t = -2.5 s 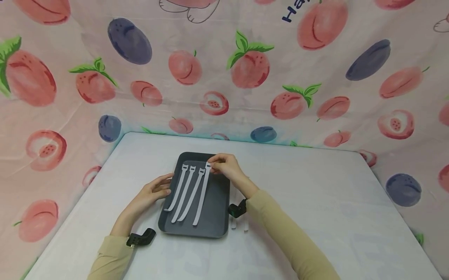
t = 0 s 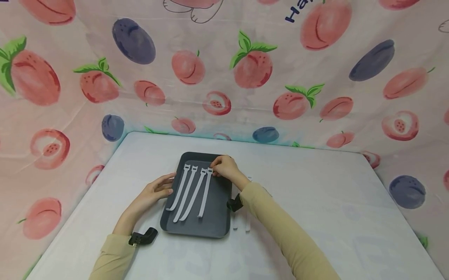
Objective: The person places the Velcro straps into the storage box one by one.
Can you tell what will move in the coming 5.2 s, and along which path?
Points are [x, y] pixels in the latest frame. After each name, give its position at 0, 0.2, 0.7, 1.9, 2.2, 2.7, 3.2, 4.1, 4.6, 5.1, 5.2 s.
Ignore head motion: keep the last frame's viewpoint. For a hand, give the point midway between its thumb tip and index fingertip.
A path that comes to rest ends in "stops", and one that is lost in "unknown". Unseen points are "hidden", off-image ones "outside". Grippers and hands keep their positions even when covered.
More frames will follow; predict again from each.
right hand: [213, 167] [213, 166] [214, 165] [220, 172] [225, 175] [237, 179] [249, 180] [257, 176] [255, 175] stops

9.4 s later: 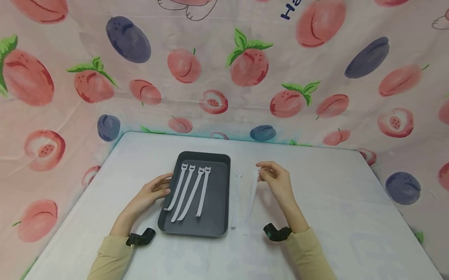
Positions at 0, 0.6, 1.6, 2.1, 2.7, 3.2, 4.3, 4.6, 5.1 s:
white Velcro strap: [251, 200] [250, 199] [237, 197] [228, 194] [217, 193] [212, 195] [211, 193] stops
right hand: [259, 167] [260, 163] [247, 157] [237, 155] [224, 158] [219, 162] stops

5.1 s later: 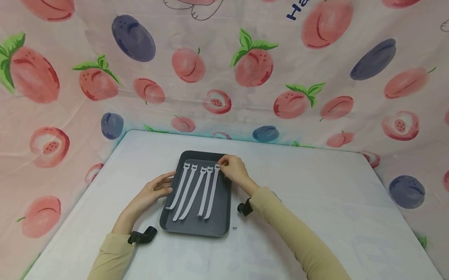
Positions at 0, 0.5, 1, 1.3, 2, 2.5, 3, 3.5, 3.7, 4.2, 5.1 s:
right hand: [221, 165] [220, 165] [221, 166] [222, 165] [224, 167] [224, 171] [232, 172] [239, 172] [241, 171] [246, 169] [246, 170]

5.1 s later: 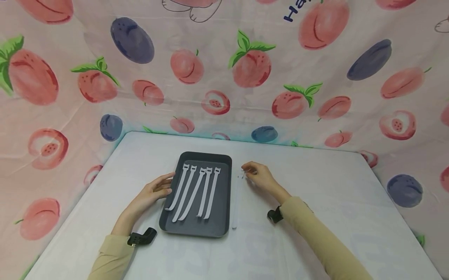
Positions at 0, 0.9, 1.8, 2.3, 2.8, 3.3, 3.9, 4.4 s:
right hand: [245, 171] [242, 171] [240, 171] [239, 170] [242, 166] [243, 166] [249, 163] [250, 160]

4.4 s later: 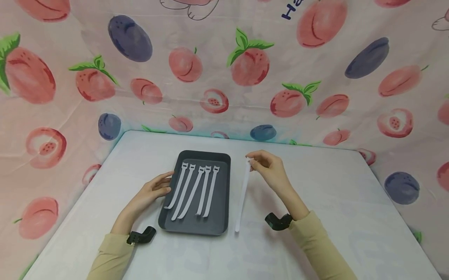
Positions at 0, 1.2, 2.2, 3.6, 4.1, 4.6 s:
white Velcro strap: [243, 195] [226, 193] [222, 195] stops
right hand: [249, 159] [231, 154] [227, 161] [225, 167] stops

